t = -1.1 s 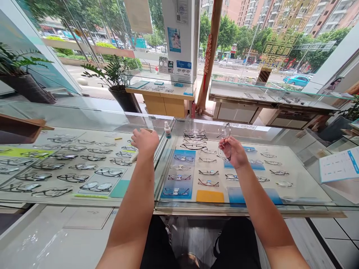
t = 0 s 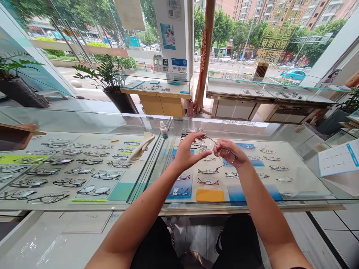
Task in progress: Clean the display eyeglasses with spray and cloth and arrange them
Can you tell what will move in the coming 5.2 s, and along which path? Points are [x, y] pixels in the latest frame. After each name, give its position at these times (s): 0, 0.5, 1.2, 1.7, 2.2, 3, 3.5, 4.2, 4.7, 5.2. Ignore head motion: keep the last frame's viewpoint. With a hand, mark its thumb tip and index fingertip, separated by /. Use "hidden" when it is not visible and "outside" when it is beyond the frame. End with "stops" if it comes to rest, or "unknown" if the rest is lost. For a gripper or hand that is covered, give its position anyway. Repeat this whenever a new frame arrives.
thin metal-rimmed eyeglasses: [211, 146] [204, 132] [207, 78] [205, 78] [202, 78] [208, 80] stops
left hand: [212, 152]/[206, 136] [200, 134]/[188, 121] [194, 90]/[176, 65] [198, 90]/[177, 62] [200, 89]/[174, 62] [198, 91]/[184, 72] [201, 92]/[175, 63] stops
right hand: [220, 143]/[220, 149] [216, 139]/[222, 125] [219, 96]/[235, 73] [222, 97]/[235, 73] [219, 96]/[230, 76] [224, 94]/[234, 72] [223, 96]/[233, 70] [221, 96]/[234, 71] [221, 97]/[231, 72] [225, 96]/[235, 70]

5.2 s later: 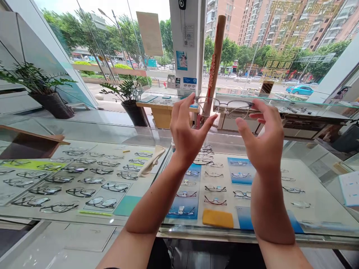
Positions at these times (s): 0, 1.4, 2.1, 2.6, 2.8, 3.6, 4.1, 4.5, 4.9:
thin metal-rimmed eyeglasses: [224, 106] [210, 147] [209, 148] [209, 149] [209, 150] [219, 161] [218, 161] [222, 166] [221, 165]
left hand: [217, 116]/[197, 93] [205, 152]/[194, 139] [206, 153]/[194, 139] [207, 153]/[195, 139] [207, 153]/[196, 140] [219, 169]/[215, 151] [219, 168]/[215, 152] [219, 172]/[217, 156] [217, 172]/[217, 156]
right hand: [240, 120]/[250, 99] [228, 145]/[224, 143] [227, 146]/[222, 144] [228, 146]/[219, 146] [228, 147]/[218, 147] [219, 158]/[216, 158] [225, 150]/[216, 155] [224, 163]/[218, 155] [221, 172]/[216, 155]

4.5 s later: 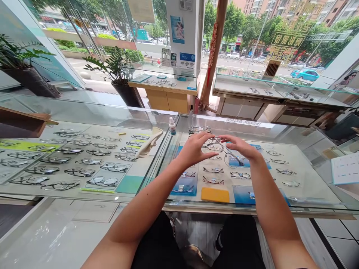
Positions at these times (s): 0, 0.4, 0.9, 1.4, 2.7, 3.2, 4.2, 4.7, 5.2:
thin metal-rimmed eyeglasses: [221, 148] [220, 147] [217, 146] [216, 146] [206, 136] [205, 147] hidden hidden hidden
dark-rimmed eyeglasses: hidden hidden hidden hidden hidden [202, 136] [205, 138] [210, 139] [210, 136]
left hand: [218, 154]/[217, 138] [216, 154]/[217, 138] [215, 150]/[214, 135] [214, 150]/[214, 136] [203, 139]/[202, 141] [200, 153]/[200, 155] [201, 139]/[201, 141] [212, 139]/[209, 141] [209, 135]/[205, 137]
right hand: [223, 145]/[217, 137] [220, 154]/[215, 138] [219, 149]/[216, 149] [217, 150]/[216, 151] [226, 131]/[225, 135] [226, 132]/[225, 137] [226, 130]/[226, 136] [212, 140]/[214, 142] [218, 136]/[218, 139]

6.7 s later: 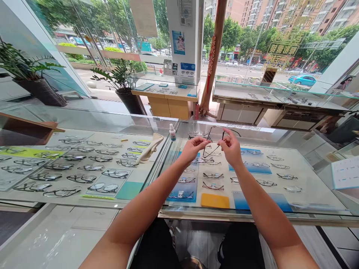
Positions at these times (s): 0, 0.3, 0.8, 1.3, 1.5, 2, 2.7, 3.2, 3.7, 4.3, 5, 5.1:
dark-rimmed eyeglasses: [212, 140] [201, 134] [201, 135] [212, 139] [215, 139] [218, 138] [222, 118] [214, 118] [211, 117] [229, 106] stops
small spray bottle: [172, 132] [172, 132] [172, 132] [172, 132] [172, 132] [172, 133] [186, 119] [194, 103] [194, 104] [207, 115] [175, 121] [177, 123]
left hand: [209, 141]/[206, 144] [198, 133]/[196, 135] [202, 135]/[199, 138] [211, 145]/[209, 145] [206, 140]/[208, 139] [178, 135]/[174, 130] [178, 102]/[188, 125] [188, 82]/[195, 117] [201, 92]/[199, 121] [219, 108]/[207, 130] [182, 123]/[178, 122] [183, 126]/[179, 125]
right hand: [219, 140]/[221, 129] [223, 139]/[222, 133] [214, 142]/[215, 134] [206, 147]/[204, 144] [210, 145]/[207, 140] [214, 142]/[210, 141] [221, 122]/[216, 127] [219, 110]/[213, 121] [211, 113]/[205, 126] [231, 101]/[223, 110] stops

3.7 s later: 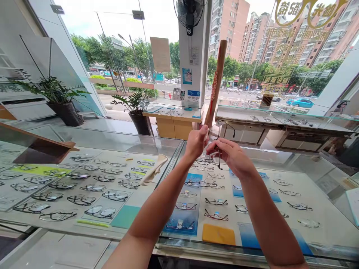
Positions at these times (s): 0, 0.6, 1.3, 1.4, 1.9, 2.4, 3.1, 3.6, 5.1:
beige cleaning cloth: [154, 170] [154, 170] [154, 170] [154, 170] [154, 170] [161, 164] [209, 170] [214, 174] [213, 178]
dark-rimmed eyeglasses: [215, 143] [231, 133] [232, 132] [232, 132] [232, 134] [236, 163] [237, 163] [224, 166] [220, 168]
small spray bottle: [201, 133] [211, 141] [182, 142] [183, 144] [185, 146] stops
left hand: [206, 122]/[204, 145] [222, 134]/[211, 153] [188, 144]/[184, 143] [189, 147]/[185, 145] [189, 150]/[184, 143] [164, 167]/[162, 164] [205, 147]/[208, 152] [216, 160]/[215, 163] [222, 169]/[219, 169]
right hand: [215, 140]/[210, 151] [232, 129]/[226, 136] [234, 129]/[227, 135] [234, 129]/[227, 135] [234, 133]/[227, 138] [231, 161]/[226, 164] [233, 161]/[227, 166] [225, 168]/[221, 175] [223, 172]/[221, 181]

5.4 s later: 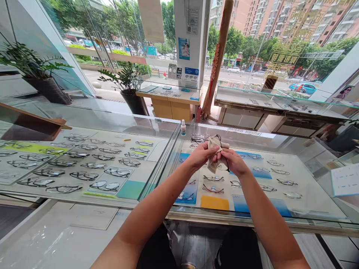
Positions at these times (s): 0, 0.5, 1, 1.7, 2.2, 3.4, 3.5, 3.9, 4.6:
left hand: [221, 147]/[217, 152] [221, 146]/[218, 149] [218, 147]/[217, 145] [218, 147]/[217, 143] [215, 140]/[214, 148] [219, 143]/[216, 151] [217, 141]/[217, 152] [220, 144]/[215, 149] [217, 142]/[215, 151]

